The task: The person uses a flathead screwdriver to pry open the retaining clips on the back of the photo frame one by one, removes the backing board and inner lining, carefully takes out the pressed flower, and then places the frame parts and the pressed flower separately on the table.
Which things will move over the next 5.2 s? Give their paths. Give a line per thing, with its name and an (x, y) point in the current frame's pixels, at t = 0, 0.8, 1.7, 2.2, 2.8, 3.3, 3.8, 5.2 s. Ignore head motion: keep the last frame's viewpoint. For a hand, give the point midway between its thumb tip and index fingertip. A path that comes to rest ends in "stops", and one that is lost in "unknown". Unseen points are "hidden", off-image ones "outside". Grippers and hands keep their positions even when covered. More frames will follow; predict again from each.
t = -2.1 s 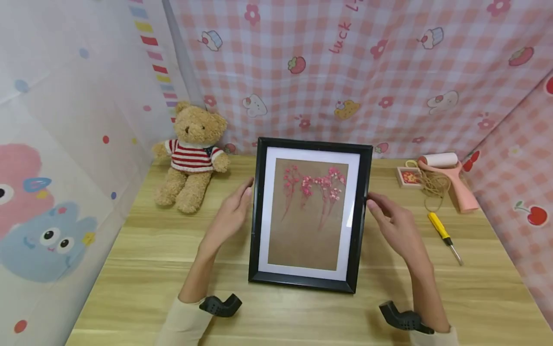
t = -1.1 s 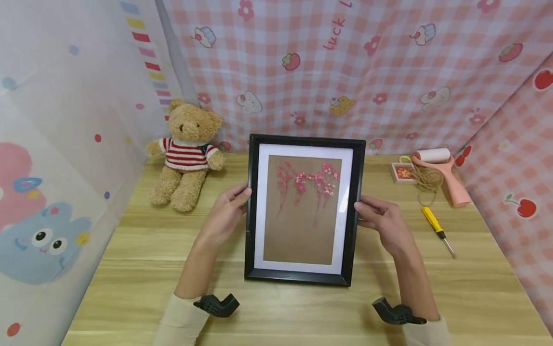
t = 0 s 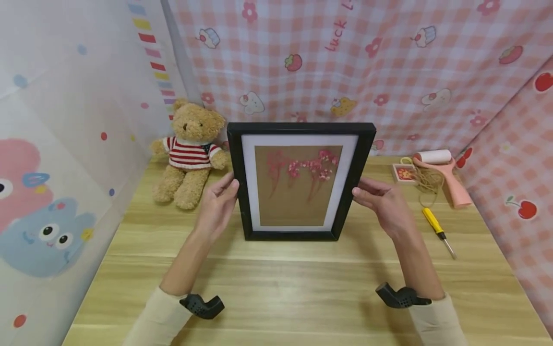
black photo frame: (297, 185) (302, 214) (303, 246) (299, 254) (295, 248) (291, 244) stops
yellow-handled flathead screwdriver: (438, 230) (438, 230) (438, 230) (438, 230) (438, 230) (438, 230) (433, 220) (370, 209)
right hand: (351, 183) (356, 207) (356, 213) (342, 220) (339, 218) (333, 215) (416, 208) (362, 205)

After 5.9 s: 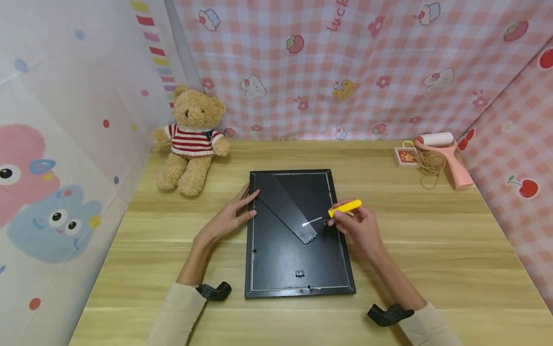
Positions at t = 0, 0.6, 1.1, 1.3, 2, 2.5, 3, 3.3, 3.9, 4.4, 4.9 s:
yellow-handled flathead screwdriver: (335, 211) (313, 223) (295, 235) (287, 241) (280, 244) (278, 242) (270, 241) (265, 243) (273, 240) (262, 239) (252, 236)
right hand: (330, 208) (308, 220) (290, 233) (285, 238) (274, 242) (274, 239) (265, 241) (261, 243) (268, 239) (257, 240) (250, 238)

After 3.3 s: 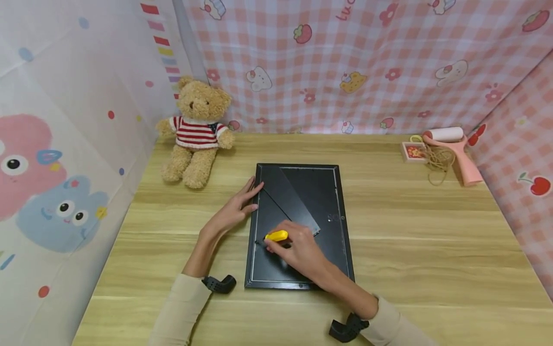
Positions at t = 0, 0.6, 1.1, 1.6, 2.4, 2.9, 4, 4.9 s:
black photo frame: (299, 222) (299, 222) (299, 222) (299, 222) (299, 222) (299, 222) (307, 209) (319, 208)
yellow-handled flathead screwdriver: (270, 238) (278, 235) (266, 234) (257, 231) (362, 201) (370, 182) (381, 191) (408, 235)
right hand: (266, 238) (272, 234) (262, 235) (255, 233) (351, 193) (348, 177) (363, 184) (382, 227)

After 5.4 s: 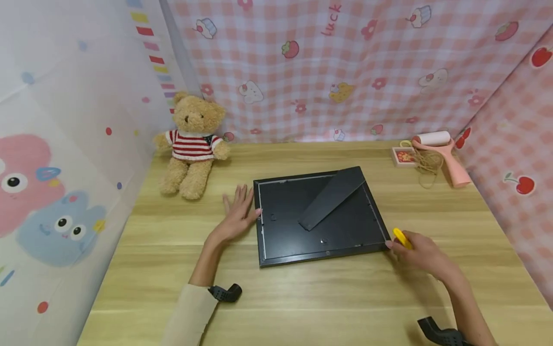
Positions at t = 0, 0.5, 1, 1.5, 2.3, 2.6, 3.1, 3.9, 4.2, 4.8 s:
yellow-handled flathead screwdriver: (411, 248) (368, 221) (326, 213) (295, 212) (285, 207) (280, 206) (270, 204) (367, 172) (394, 182) (384, 179)
left hand: (256, 198) (261, 201) (265, 202) (265, 207) (265, 207) (265, 207) (266, 207) (265, 209) (267, 223) (263, 227)
right hand: (384, 238) (359, 211) (322, 210) (293, 210) (280, 205) (275, 206) (266, 207) (351, 166) (373, 173) (365, 175)

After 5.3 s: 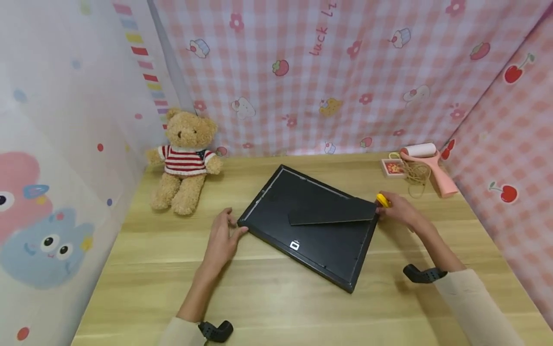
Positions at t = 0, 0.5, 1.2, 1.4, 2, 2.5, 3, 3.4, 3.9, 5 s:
yellow-handled flathead screwdriver: (389, 208) (395, 238) (398, 258) (379, 235) (312, 241) (307, 246) (305, 249) (305, 248) (301, 242) (297, 242)
left hand: (242, 222) (262, 208) (276, 214) (277, 223) stops
right hand: (370, 205) (372, 237) (372, 252) (365, 223) (313, 236) (303, 242) (300, 247) (301, 245) (297, 239) (292, 241)

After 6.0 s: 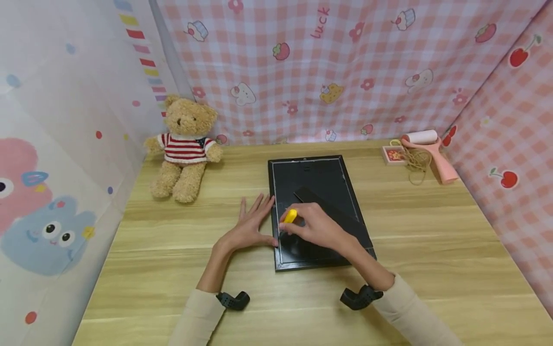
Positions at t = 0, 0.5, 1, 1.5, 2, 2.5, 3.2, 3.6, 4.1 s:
yellow-handled flathead screwdriver: (287, 222) (353, 169) (353, 164) (380, 178) (396, 204) (403, 235) (371, 203) (314, 207) (295, 199)
left hand: (276, 216) (278, 239) (273, 241) (249, 228) (255, 203) (259, 184) (267, 211) stops
right hand: (280, 221) (336, 164) (339, 163) (365, 180) (381, 207) (386, 235) (361, 191) (312, 202) (293, 197)

